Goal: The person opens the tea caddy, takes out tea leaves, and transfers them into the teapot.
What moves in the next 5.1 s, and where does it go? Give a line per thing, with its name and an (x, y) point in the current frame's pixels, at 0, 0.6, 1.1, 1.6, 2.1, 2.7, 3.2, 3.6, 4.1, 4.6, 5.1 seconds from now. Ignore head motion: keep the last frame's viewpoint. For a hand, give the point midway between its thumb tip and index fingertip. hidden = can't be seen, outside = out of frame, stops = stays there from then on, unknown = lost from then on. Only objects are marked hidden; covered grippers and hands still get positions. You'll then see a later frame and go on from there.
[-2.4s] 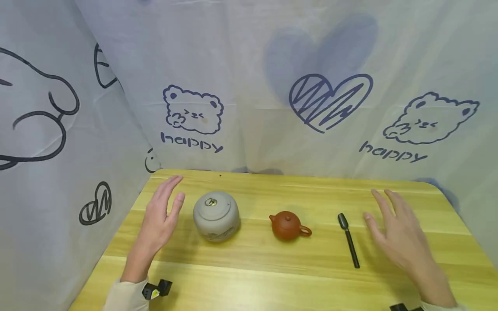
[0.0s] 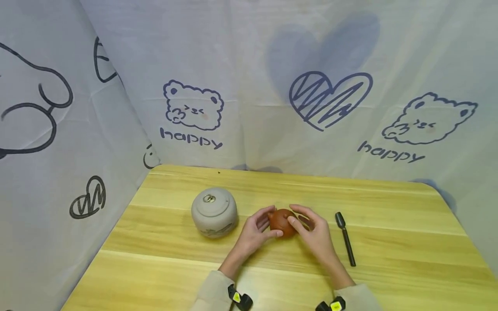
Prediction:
red clay teapot lid: (284, 217) (285, 218) (284, 218) (285, 223) (289, 240) (288, 254) (289, 257) stops
right hand: (286, 210) (281, 213) (281, 212) (284, 216) (286, 233) (284, 246) (283, 248) (283, 249) (283, 249) (287, 243) (290, 233)

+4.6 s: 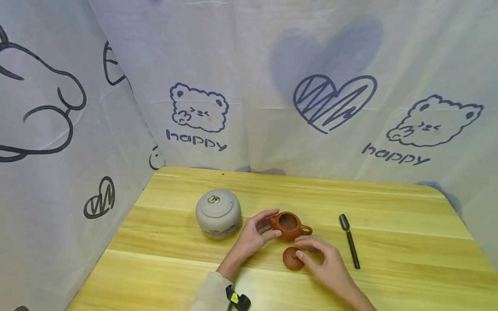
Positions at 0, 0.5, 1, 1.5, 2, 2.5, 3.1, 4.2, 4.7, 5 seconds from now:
left hand: (276, 218) (276, 215) (255, 204) (225, 193) (215, 194) (216, 197) (217, 197) (218, 199) (216, 195) (214, 193)
right hand: (291, 244) (294, 234) (285, 218) (267, 212) (250, 208) (238, 209) stops

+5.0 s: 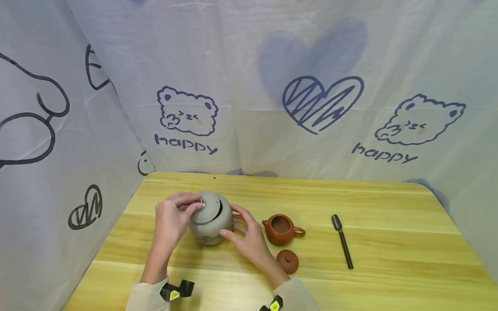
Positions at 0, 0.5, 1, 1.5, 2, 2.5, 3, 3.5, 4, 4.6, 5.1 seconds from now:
gray tea caddy lid: (205, 207) (199, 207) (184, 205) (172, 206) (169, 213) (170, 219) stops
left hand: (203, 198) (196, 197) (182, 195) (171, 197) (168, 203) (169, 208) (169, 210) (168, 212) (172, 208) (184, 204) (192, 206)
right hand: (225, 214) (225, 214) (225, 214) (225, 214) (225, 214) (225, 213) (225, 214) (225, 214) (226, 213) (236, 218) (260, 222)

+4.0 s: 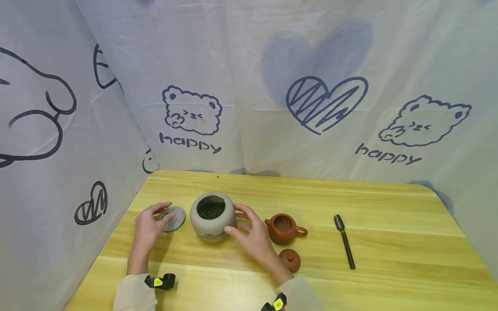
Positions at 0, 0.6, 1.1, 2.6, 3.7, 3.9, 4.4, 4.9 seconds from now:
dark tea scoop: (345, 240) (345, 240) (345, 240) (345, 241) (342, 238) (344, 237) (341, 230) (341, 225)
left hand: (175, 206) (187, 203) (195, 204) (201, 207) stops
right hand: (229, 212) (238, 216) (262, 221) (339, 240) (341, 242) (343, 238) (344, 228) (346, 220)

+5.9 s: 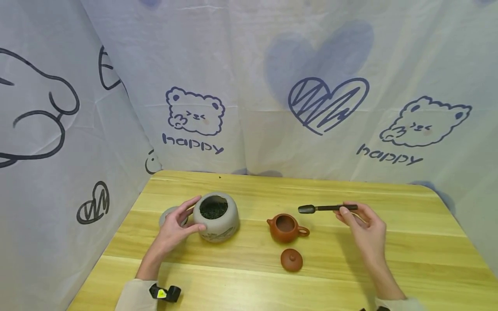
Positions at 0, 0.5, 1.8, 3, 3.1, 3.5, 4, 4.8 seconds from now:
dark tea scoop: (328, 208) (308, 205) (259, 195) (229, 198) (228, 198) (225, 200) (224, 202) (223, 206)
right hand: (336, 203) (318, 200) (272, 188) (235, 189) (233, 189) (228, 193) (228, 194) (225, 199)

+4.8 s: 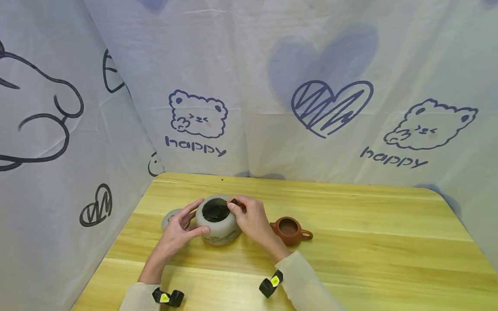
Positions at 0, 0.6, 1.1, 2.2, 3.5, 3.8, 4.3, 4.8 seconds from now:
dark tea scoop: (226, 208) (228, 208) (229, 207) (237, 204) (279, 216) (289, 219) (302, 218) (307, 220)
right hand: (228, 201) (231, 200) (236, 197) (250, 194) (292, 207) (302, 210) (314, 209) (319, 209)

